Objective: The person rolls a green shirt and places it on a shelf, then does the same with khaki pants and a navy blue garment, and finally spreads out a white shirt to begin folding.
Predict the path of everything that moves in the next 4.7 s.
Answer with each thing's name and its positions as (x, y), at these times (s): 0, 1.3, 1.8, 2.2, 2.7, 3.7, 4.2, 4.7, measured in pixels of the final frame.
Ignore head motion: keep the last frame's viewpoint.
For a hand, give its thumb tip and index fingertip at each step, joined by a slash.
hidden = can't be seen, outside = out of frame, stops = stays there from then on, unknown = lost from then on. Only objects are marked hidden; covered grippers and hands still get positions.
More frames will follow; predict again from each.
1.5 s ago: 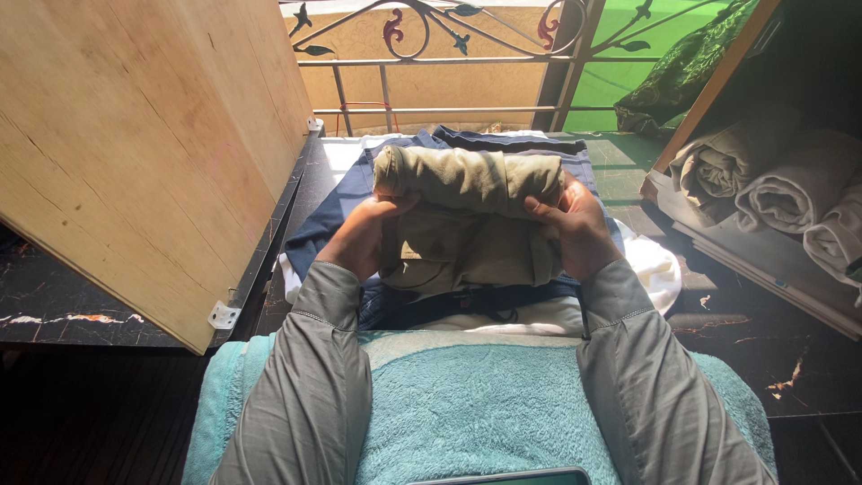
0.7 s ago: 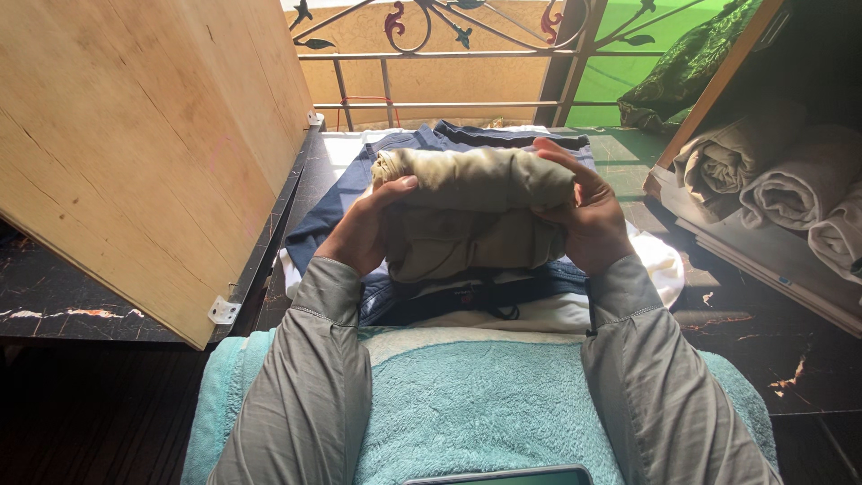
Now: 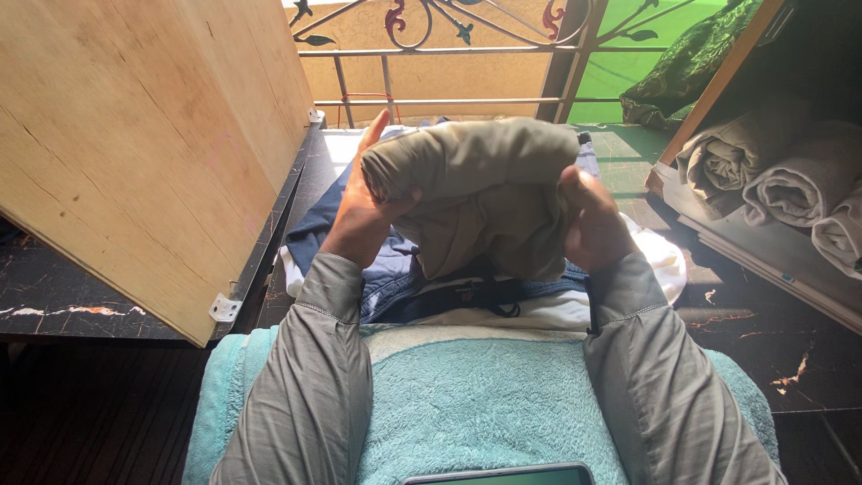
khaki pants: (474, 186) (476, 190) (480, 186) (490, 183) (494, 185) (515, 176) (512, 196) (514, 199)
left hand: (423, 200)/(390, 117) (382, 167)/(419, 158) (395, 168)/(425, 165) (410, 185)/(424, 162) (446, 222)/(425, 145) (469, 229)/(465, 172) (476, 257)/(467, 181) (474, 273)/(469, 188)
right hand: (575, 166)/(531, 152) (546, 175)/(532, 155) (544, 191)/(549, 140) (574, 151)/(528, 155) (551, 162)/(524, 162) (561, 170)/(539, 162) (527, 185)/(516, 182) (529, 186)/(517, 188)

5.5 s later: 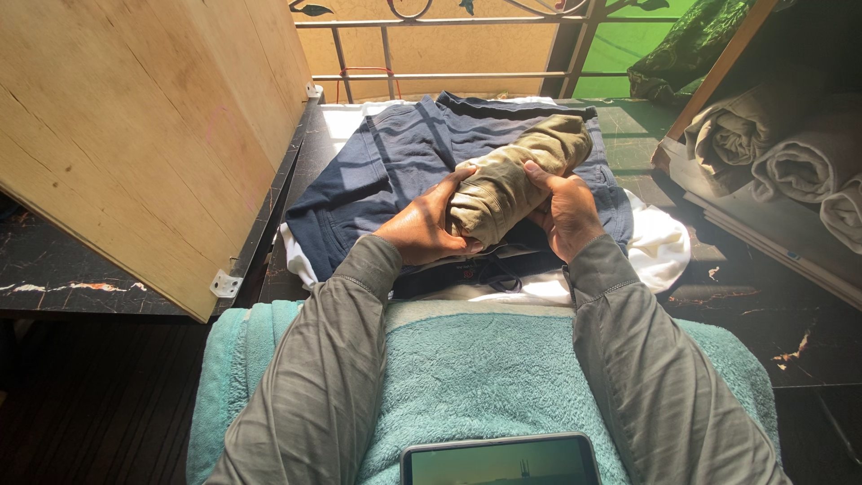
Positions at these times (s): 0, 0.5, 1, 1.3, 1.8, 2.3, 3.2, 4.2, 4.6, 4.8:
khaki pants: (517, 178) (527, 162) (614, 141) (678, 139) outside outside (808, 123) stops
left hand: (479, 251)/(476, 166) (486, 238)/(482, 154) (549, 232)/(555, 131) (593, 237)/(608, 125) (746, 206)/(746, 96) outside (565, 179)/(566, 134) (435, 229)/(437, 181) (385, 232)/(378, 218) (400, 267)/(378, 242)
right hand: (534, 163)/(522, 168) (546, 151)/(546, 148) (630, 130)/(629, 119) (689, 122)/(693, 120) outside outside (854, 135)/outside (592, 214)/(592, 187) (557, 217)/(541, 204) (586, 223)/(568, 211)

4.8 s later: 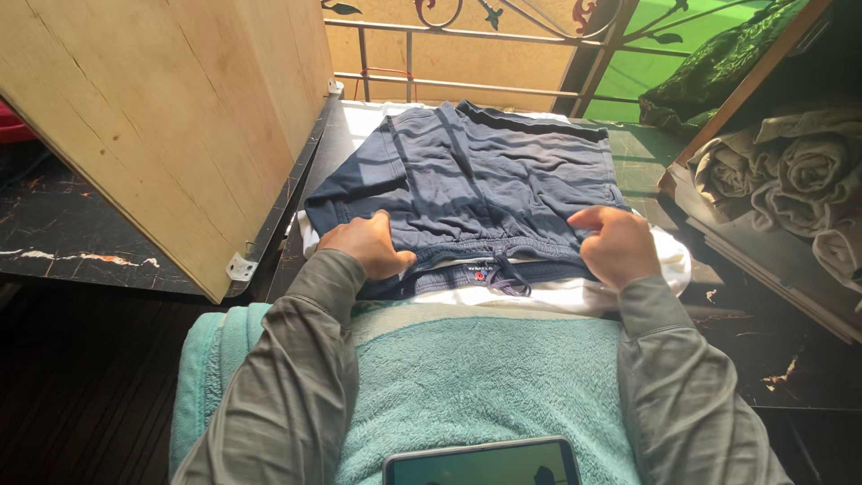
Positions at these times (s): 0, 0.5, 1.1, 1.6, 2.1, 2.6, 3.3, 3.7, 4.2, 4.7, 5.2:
navy blue shorts: (478, 195) (478, 195) (494, 198) (489, 199) (511, 123) (511, 153) (519, 144) (520, 144) (527, 142) (504, 171) (520, 128)
left hand: (403, 262)/(383, 235) (384, 223)/(374, 207) (357, 290)/(392, 256) (360, 253)/(366, 234) (328, 73)/(324, 66) (443, 130)/(439, 123) (508, 160)/(497, 151) (525, 161)/(499, 152) (501, 164)/(503, 140) (434, 148)/(437, 121) (427, 84)/(414, 59)
right hand: (593, 236)/(576, 222) (597, 242)/(633, 229) (625, 211)/(625, 200) (622, 232)/(612, 200) (681, 122)/(680, 119) (582, 141)/(583, 141) (519, 159)/(532, 144) (528, 166)/(523, 143) (555, 158)/(583, 119) (531, 212)/(552, 127) (582, 126)/(597, 109)

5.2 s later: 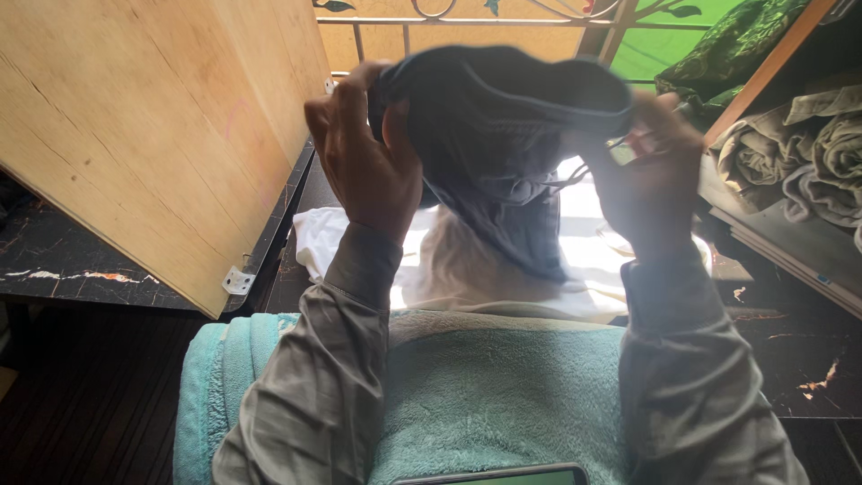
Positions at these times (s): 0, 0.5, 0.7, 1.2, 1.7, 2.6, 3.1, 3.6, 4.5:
navy blue shorts: (498, 141) (497, 107) (502, 86) (489, 195) (482, 210) (488, 210) (489, 214) (489, 218) (500, 216)
left hand: (399, 98)/(380, 74) (396, 76)/(381, 61) (385, 64)/(374, 54) (420, 153)/(408, 118) (418, 167)/(419, 128) (434, 177)/(424, 158) (426, 190)/(430, 160) (414, 192)/(420, 159) (444, 194)/(448, 165)
right hand: (568, 133)/(583, 114) (582, 113)/(613, 81) (583, 106)/(624, 86) (553, 164)/(567, 116) (547, 204)/(561, 117) (563, 188)/(554, 153) (556, 184)/(555, 145) (559, 183)/(556, 166) (565, 184)/(570, 171)

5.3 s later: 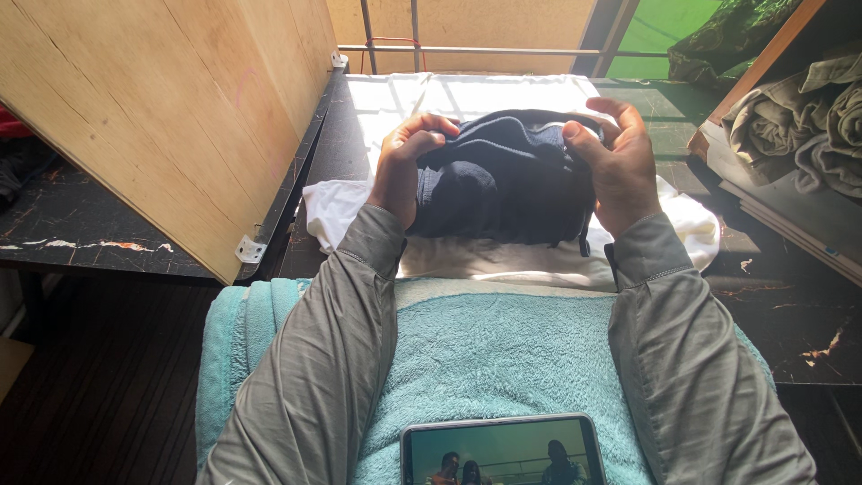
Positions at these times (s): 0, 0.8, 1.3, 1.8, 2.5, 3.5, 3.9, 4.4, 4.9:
navy blue shorts: (505, 179) (514, 159) (504, 151) (516, 138) (515, 169) (515, 170) (516, 172) stops
left hand: (441, 141)/(452, 136) (455, 137)/(460, 137) (449, 132)/(442, 97) (454, 123)/(441, 81) (437, 163)/(441, 110) (442, 151)/(448, 117) (442, 138)/(443, 123) (443, 123)/(466, 141) (444, 134)/(464, 147)
right hand: (570, 132)/(587, 104) (601, 136)/(642, 60) (583, 134)/(573, 104) (574, 127)/(615, 76) (579, 136)/(595, 102) (582, 152)/(591, 104) (587, 153)/(594, 114) (605, 148)/(618, 114) (625, 134)/(621, 136)

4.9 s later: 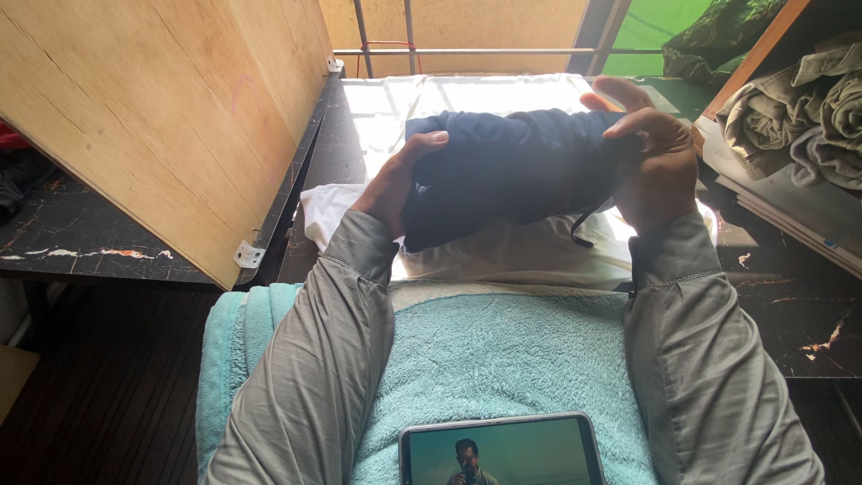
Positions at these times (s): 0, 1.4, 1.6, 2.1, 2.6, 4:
navy blue shorts: (515, 171) (523, 149) (530, 164) (515, 163) (519, 162) (522, 150)
left hand: (435, 134)/(457, 147) (438, 131)/(465, 127) (433, 120)/(483, 139) (426, 125)/(450, 132) (419, 114)/(459, 128) (426, 127)/(452, 129)
right hand: (616, 129)/(612, 132) (617, 117)/(589, 111) (611, 119)/(590, 114) (594, 130)/(579, 114) (591, 148)/(581, 114) (616, 113)/(573, 117)

